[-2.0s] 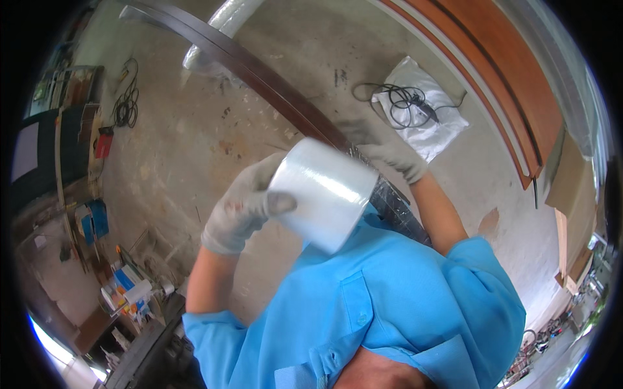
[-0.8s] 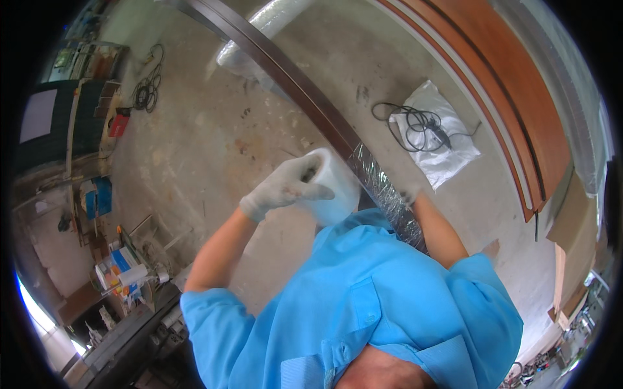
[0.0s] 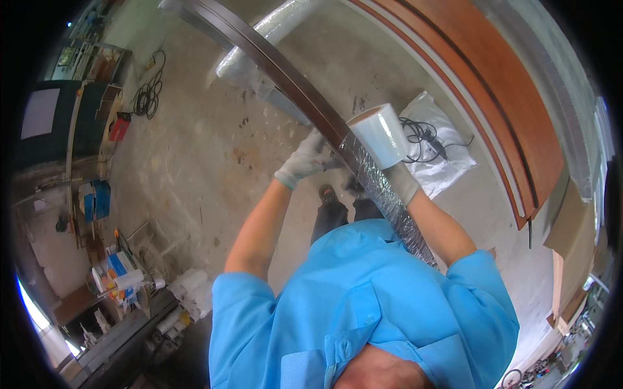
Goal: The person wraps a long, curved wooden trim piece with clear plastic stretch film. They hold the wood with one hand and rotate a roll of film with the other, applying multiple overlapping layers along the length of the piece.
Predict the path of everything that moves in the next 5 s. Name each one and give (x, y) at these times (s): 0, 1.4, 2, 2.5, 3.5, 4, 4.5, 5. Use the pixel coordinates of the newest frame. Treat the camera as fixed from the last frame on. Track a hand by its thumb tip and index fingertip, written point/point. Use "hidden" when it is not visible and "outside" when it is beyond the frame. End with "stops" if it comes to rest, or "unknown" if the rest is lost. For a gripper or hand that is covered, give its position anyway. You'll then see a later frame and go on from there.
roll of clear stretch film: (379, 137) (358, 120) (291, 161) (364, 82) (307, 111) (341, 84) (305, 125) (319, 190)
long dark brown wooden trim: (329, 124) (329, 124) (329, 124) (329, 124) (329, 124) (329, 124) (293, 83) (331, 121)
left hand: (339, 159)/(335, 124) (328, 130)/(327, 97) (284, 105)/(293, 100) (315, 123)/(308, 93) (257, 79)/(268, 79) (312, 105)/(309, 74) (309, 109)/(315, 94) (322, 149)/(327, 142)
right hand: (369, 155)/(357, 155) (345, 136)/(339, 147) (336, 156)/(315, 123) (356, 90)/(350, 78) (322, 100)/(322, 70) (335, 103)/(320, 109) (356, 164)/(356, 145) (368, 213)/(358, 172)

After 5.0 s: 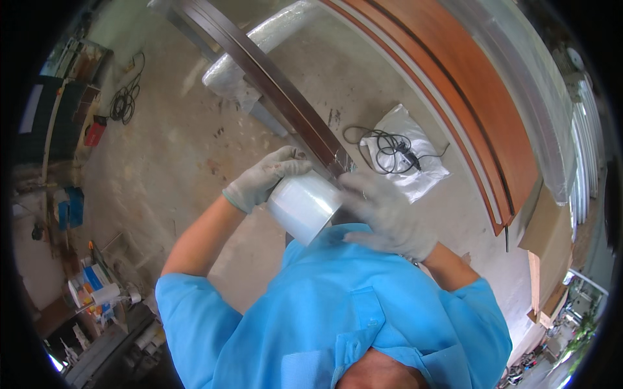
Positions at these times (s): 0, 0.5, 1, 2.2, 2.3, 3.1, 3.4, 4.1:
roll of clear stretch film: (305, 205) (334, 178) (370, 116) (316, 153) (331, 139) (259, 176) (278, 150) (364, 98)
long dark brown wooden trim: (317, 136) (297, 109) (298, 126) (261, 109) (261, 109) (261, 109) (261, 109) (293, 119)
left hand: (308, 164)/(312, 157) (322, 173)/(333, 156) (346, 189)/(348, 165) (233, 103)/(259, 80) (220, 97)/(249, 74) (255, 136)/(255, 108) (253, 85)/(271, 69) (349, 194)/(370, 181)
right hand: (354, 227)/(345, 189) (344, 156)/(347, 137) (362, 108)/(349, 104) (333, 144)/(335, 124) (342, 132)/(347, 116) (327, 171)/(318, 119) (307, 145)/(306, 109) (361, 97)/(363, 77)

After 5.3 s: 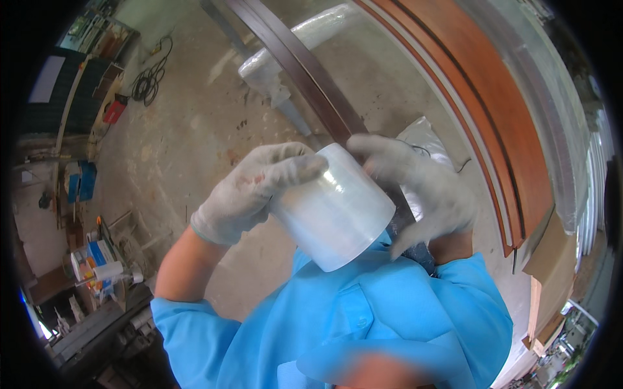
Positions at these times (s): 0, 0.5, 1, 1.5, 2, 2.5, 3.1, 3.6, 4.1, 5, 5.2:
roll of clear stretch film: (333, 207) (410, 121) (323, 164) (330, 175) (364, 118) (289, 172) (380, 93) (298, 149) (298, 128) (406, 129) (414, 144)
left hand: (319, 159)/(321, 174) (307, 143)/(306, 126) (305, 182)/(306, 145) (311, 99)/(322, 81) (329, 148)/(322, 108) (278, 133)/(274, 95) (285, 115)/(286, 94) (293, 149)/(295, 118) (281, 62)/(288, 34) (400, 264)/(404, 265) (330, 174)/(341, 173)
right hand: (384, 237)/(360, 167) (392, 118)/(397, 96) (346, 169)/(339, 151) (353, 164)/(363, 129) (355, 157)/(351, 141) (358, 171)/(354, 108) (376, 113)/(372, 100) (352, 140)/(348, 126) (326, 135)/(333, 89) (393, 135)/(372, 130) (369, 158)/(350, 156)

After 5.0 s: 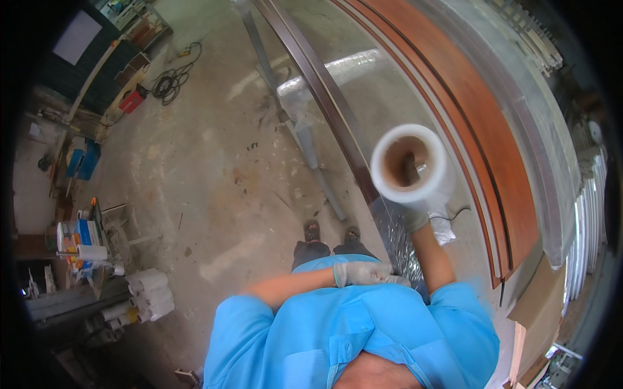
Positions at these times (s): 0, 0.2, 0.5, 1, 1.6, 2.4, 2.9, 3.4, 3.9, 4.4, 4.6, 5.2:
roll of clear stretch film: (412, 167) (417, 182) (421, 184) (399, 178) (359, 199) (377, 210) (369, 188) (325, 218) (356, 200) (385, 171) (359, 184) (331, 189)
long dark brown wooden trim: (350, 146) (354, 151) (352, 145) (355, 164) stops
left hand: (396, 287)/(398, 291) (340, 199)/(348, 201) (300, 87)/(341, 87) (302, 91)/(338, 98) (336, 213)/(341, 184) (377, 148)/(383, 133) (345, 208)/(356, 175) (332, 197)/(329, 157) (370, 128)/(381, 121) (340, 191)/(348, 162) (338, 197)/(347, 172) (340, 131)/(334, 118)
right hand: (400, 172)/(381, 166) (376, 190)/(358, 187) (382, 186)/(368, 181) (376, 197)/(384, 178) (357, 220)/(345, 212) (388, 221)/(396, 202) (370, 201)/(365, 188) (375, 207)/(367, 184) (371, 207)/(374, 182) (378, 186)/(378, 170) (354, 210)/(351, 194) (358, 218)/(354, 174)

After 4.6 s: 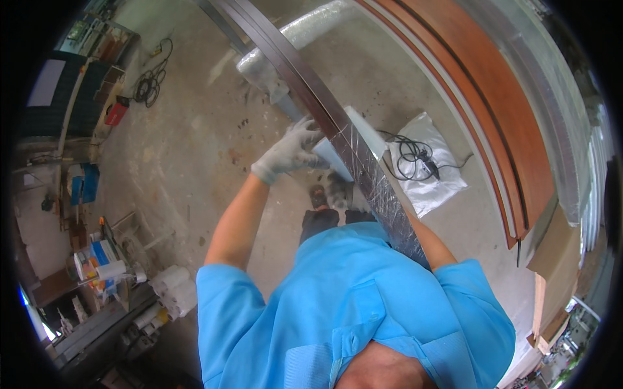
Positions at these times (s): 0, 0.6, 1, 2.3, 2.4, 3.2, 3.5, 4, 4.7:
roll of clear stretch film: (350, 145) (303, 164) (355, 117) (333, 174) (331, 179) (380, 173) (403, 129) (321, 199) (401, 128)
left hand: (327, 165)/(333, 135) (297, 98)/(298, 83) (318, 151)/(323, 134) (317, 212)/(304, 171) (315, 217)/(308, 176) (317, 114)/(337, 131) (343, 162)/(341, 133) (317, 186)/(316, 179) (300, 143)/(304, 137)
right hand: (350, 174)/(344, 157) (342, 190)/(320, 145) (376, 118)/(379, 99) (342, 194)/(336, 180) (342, 196)/(336, 181) (399, 160)/(408, 124) (396, 136)/(388, 122) (374, 158)/(367, 139) (411, 126)/(410, 108)

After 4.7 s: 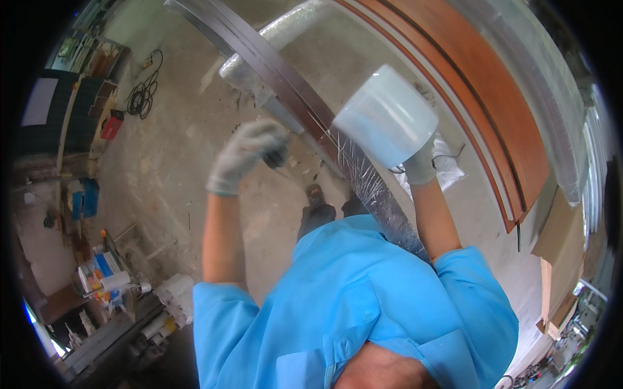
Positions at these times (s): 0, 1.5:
roll of clear stretch film: (386, 117) (364, 122)
long dark brown wooden trim: (318, 121) (300, 93)
left hand: (284, 139)/(289, 133) (243, 67)/(285, 57)
right hand: (395, 113)/(393, 96) (378, 128)/(371, 114)

